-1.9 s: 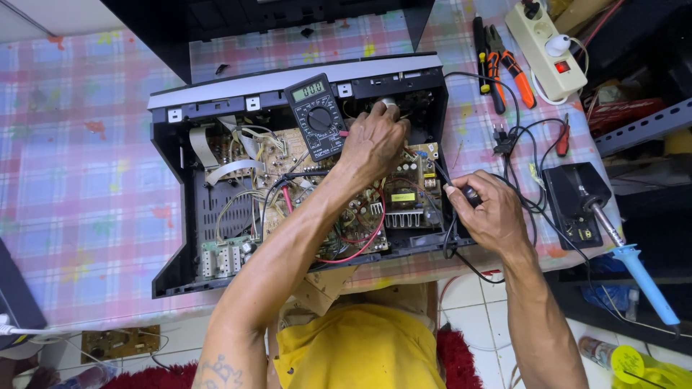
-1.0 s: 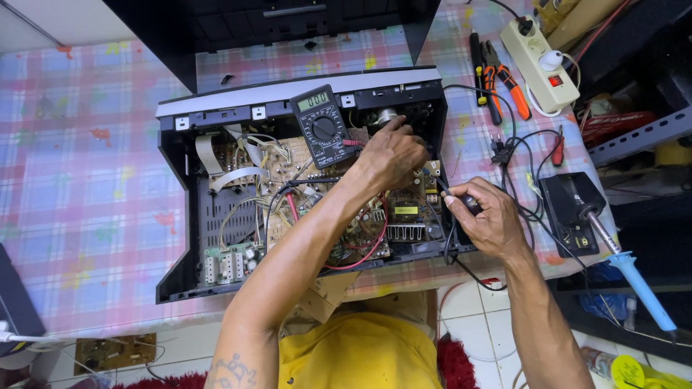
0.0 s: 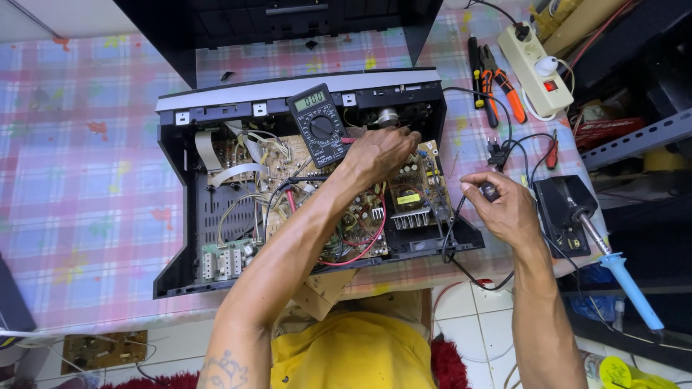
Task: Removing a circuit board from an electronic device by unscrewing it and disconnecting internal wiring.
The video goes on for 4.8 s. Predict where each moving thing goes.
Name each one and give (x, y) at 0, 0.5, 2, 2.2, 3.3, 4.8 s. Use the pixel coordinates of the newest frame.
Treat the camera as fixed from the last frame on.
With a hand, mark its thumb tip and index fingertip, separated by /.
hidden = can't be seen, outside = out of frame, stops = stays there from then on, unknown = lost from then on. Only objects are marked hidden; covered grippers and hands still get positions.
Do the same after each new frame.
black-handled screwdriver: (487, 190) (469, 178) (438, 154) (438, 155) (432, 167) hidden
right hand: (461, 191)/(462, 184) (441, 178)/(446, 173) (427, 158)/(443, 158) (427, 166)/(439, 160) (427, 176)/(440, 172) (451, 211)/(451, 199)

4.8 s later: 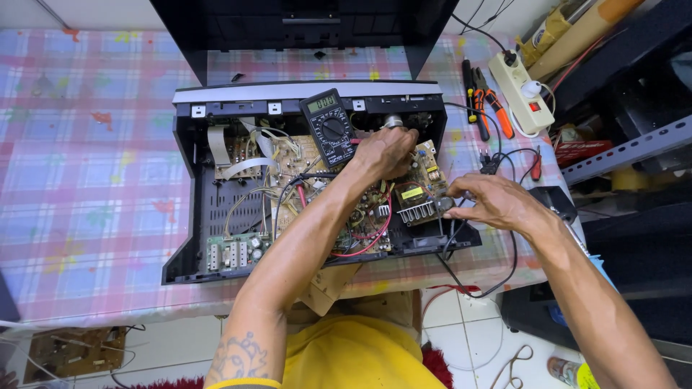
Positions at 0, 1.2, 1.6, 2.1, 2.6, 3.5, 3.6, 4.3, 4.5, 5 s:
power supply circuit board with heatsink: (418, 184) (434, 177) (430, 174) (422, 171) (419, 177) (423, 180) (425, 178) (434, 169) (429, 156) (433, 131)
black-handled screwdriver: hidden hidden hidden hidden (460, 169) (466, 173) (465, 172) (494, 189) (504, 196) (464, 196)
left hand: (401, 161)/(403, 150) (417, 188)/(409, 176) (408, 226)/(387, 223) (400, 233)/(379, 229) (405, 236)/(371, 229) (418, 210)/(411, 163) (417, 210)/(417, 150) (429, 202)/(413, 152) (431, 181)/(410, 140) (427, 149)/(407, 117)
right hand: (450, 209)/(449, 198) (453, 204)/(462, 189) (457, 188)/(457, 171) (444, 173)/(447, 155) (445, 176)/(452, 162) (443, 169)/(453, 157) (443, 172)/(452, 157) (472, 185)/(478, 167) (484, 190)/(487, 178) (450, 193)/(445, 194)

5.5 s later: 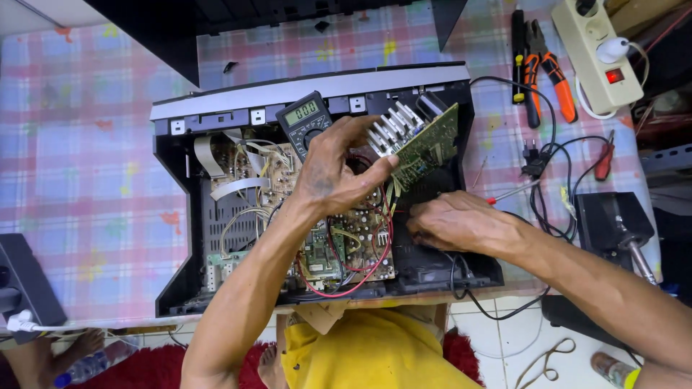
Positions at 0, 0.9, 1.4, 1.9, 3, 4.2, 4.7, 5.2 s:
power supply circuit board with heatsink: (419, 143) (407, 139) (426, 157) (423, 152) (422, 171) (416, 167) (425, 164) (428, 177)
black-handled screwdriver: (489, 224) (490, 209) (596, 222) (687, 297) (507, 269) (465, 189) (478, 197) (481, 202)
left hand: (393, 158)/(380, 120) (370, 132)/(366, 114) (390, 157)/(382, 124) (378, 150)/(375, 122) (398, 167)/(375, 141) (402, 197)/(378, 134) (411, 225)/(392, 127) (396, 232)/(398, 145)
right hand: (409, 239)/(423, 237) (402, 248)/(412, 240) (575, 240)/(574, 235) (607, 260)/(609, 249) (442, 253)/(497, 218) (422, 223)/(470, 128) (445, 226)/(475, 138) (445, 228)/(482, 138)

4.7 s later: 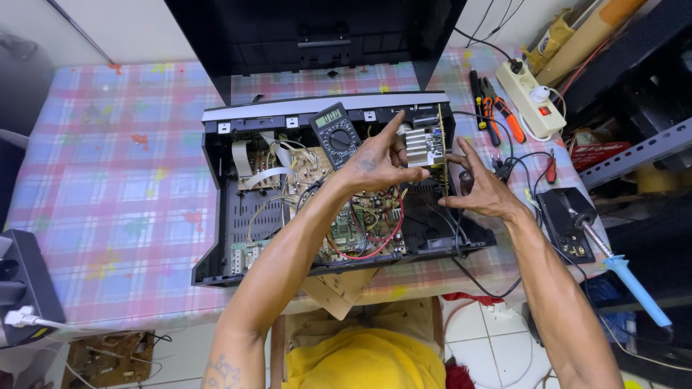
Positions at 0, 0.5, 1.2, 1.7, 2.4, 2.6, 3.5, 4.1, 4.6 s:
power supply circuit board with heatsink: (427, 148) (430, 158) (422, 159) (426, 134) (428, 136) (426, 140) (413, 153) (489, 159) (481, 177)
black-handled screwdriver: (466, 179) (470, 179) (469, 182) (471, 194) (452, 183) (448, 177) (449, 184) (512, 175) hidden
left hand: (425, 181)/(403, 117) (411, 195)/(408, 130) (402, 190)/(400, 126) (438, 142)/(392, 137) (438, 128)/(389, 139) (427, 134)/(381, 147) (406, 183)/(382, 126) (472, 185)/(488, 102) (442, 206)/(476, 120)
right hand: (444, 205)/(459, 136) (444, 206)/(465, 131) (441, 204)/(476, 134) (444, 201)/(454, 179) (433, 186)/(431, 171) (428, 178)/(430, 176) (428, 191)/(426, 173) (473, 212)/(502, 124) (493, 209)/(501, 138)

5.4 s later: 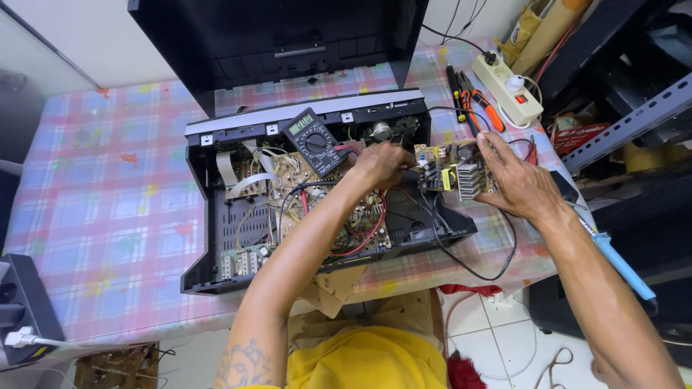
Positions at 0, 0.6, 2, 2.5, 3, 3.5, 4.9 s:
power supply circuit board with heatsink: (453, 169) (451, 174) (447, 162) (446, 155) (443, 158) stops
left hand: (397, 176)/(404, 172) (409, 173)/(410, 173) (390, 162)/(404, 159) (389, 163)/(400, 162) (386, 165)/(403, 163) (402, 171)/(404, 161) (412, 162)/(403, 166)
right hand: (477, 200)/(477, 136) (481, 199)/(474, 142) (473, 187)/(475, 132) (484, 175)/(475, 123) (474, 180)/(475, 129) (464, 185)/(474, 137) (458, 189)/(478, 140)

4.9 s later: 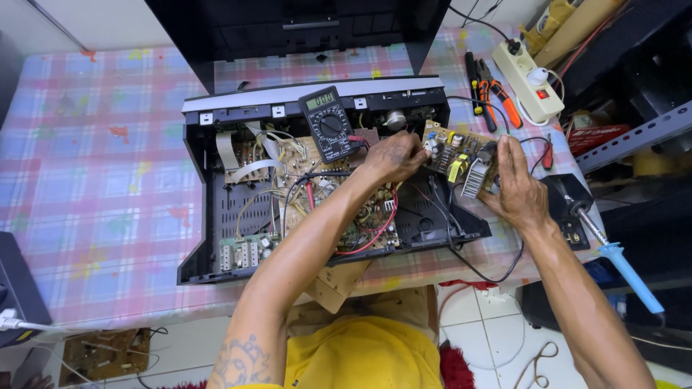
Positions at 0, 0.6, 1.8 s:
left hand: (428, 157)/(417, 160) (414, 155)/(421, 157) (420, 163)/(426, 159)

